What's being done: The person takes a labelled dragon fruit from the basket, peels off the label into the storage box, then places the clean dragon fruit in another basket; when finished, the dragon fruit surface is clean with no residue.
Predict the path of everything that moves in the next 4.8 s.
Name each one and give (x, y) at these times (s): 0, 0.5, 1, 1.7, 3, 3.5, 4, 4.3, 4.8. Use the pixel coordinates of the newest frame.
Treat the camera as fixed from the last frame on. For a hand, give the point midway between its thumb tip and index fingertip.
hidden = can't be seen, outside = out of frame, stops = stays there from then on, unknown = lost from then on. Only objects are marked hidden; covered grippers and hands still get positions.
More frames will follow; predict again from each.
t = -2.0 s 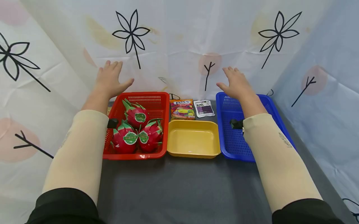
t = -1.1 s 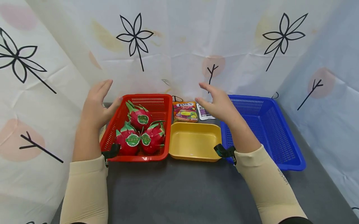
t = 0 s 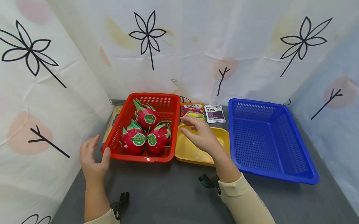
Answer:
red dragon fruit: (158, 139) (158, 139) (157, 141) (154, 143) (156, 136) (159, 131) (180, 139) (192, 150) (193, 171)
round green and white sticker label: (152, 140) (152, 140) (152, 140) (148, 144) (151, 142) (156, 137) (176, 144) (190, 155) (190, 174)
left hand: (101, 142) (108, 147) stops
right hand: (179, 124) (162, 127) (154, 131) (152, 135) (157, 131) (167, 128) (192, 137) (206, 148) (205, 170)

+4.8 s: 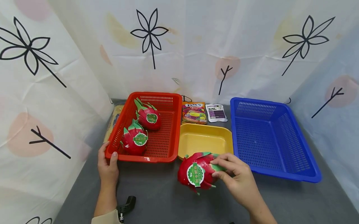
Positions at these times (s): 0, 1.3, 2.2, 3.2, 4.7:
red dragon fruit: (198, 170) (194, 176) (194, 176) (195, 177) (191, 176)
round green and white sticker label: (195, 174) (189, 176) stops
left hand: (110, 147) (108, 149) (146, 161) (182, 182) (187, 179)
right hand: (210, 170) (201, 175) (201, 175) (202, 176) (193, 176)

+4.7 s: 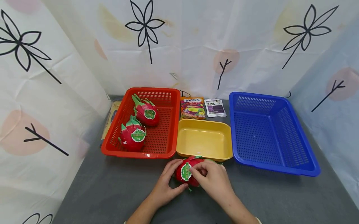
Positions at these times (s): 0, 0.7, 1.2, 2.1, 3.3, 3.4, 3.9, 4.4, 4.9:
round green and white sticker label: (186, 172) (186, 172) (186, 172) (188, 172) (190, 151) (192, 147) (200, 131) (194, 132) (185, 129)
right hand: (191, 172) (187, 168) (187, 167) (187, 184) (192, 160) (194, 155) (197, 138) (192, 137) (188, 135)

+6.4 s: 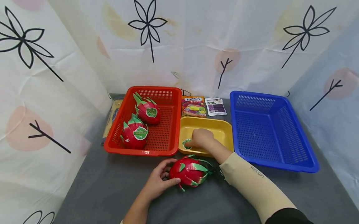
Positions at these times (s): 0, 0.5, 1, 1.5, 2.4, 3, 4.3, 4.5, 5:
red dragon fruit: (188, 172) (188, 172) (189, 172) (189, 172) (190, 172) (190, 171) (216, 156) (229, 142) (255, 131)
left hand: (178, 170) (177, 169) (178, 170) (179, 171) (180, 170) (180, 170) (200, 150) (213, 137) (246, 123)
right hand: (189, 146) (190, 144) (193, 135) (217, 130) (306, 132) (310, 141) (301, 138) stops

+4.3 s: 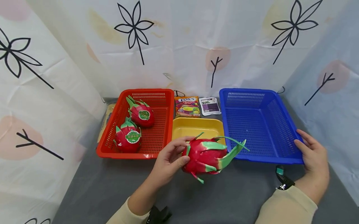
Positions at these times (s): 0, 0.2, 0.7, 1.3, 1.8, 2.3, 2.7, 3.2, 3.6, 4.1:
red dragon fruit: (205, 156) (218, 142) (245, 129) (258, 138) (256, 140) (254, 139) (246, 140) stops
left hand: (189, 152) (201, 138) (236, 122) (259, 131) (249, 137) (254, 134) (246, 124) (209, 114) (171, 115) (118, 123)

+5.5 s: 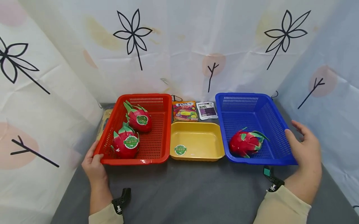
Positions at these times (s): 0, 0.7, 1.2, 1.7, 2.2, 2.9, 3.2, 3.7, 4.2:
red dragon fruit: (126, 142) (126, 142) (126, 142) (126, 142) (126, 142) (129, 143) (127, 143) (128, 134) (148, 125)
red dragon fruit: (139, 119) (139, 119) (139, 119) (139, 119) (139, 119) (147, 112) stops
right hand: (291, 125) (214, 124) (164, 131) (138, 134) (135, 138) (139, 143) (136, 144) (139, 137) (162, 133)

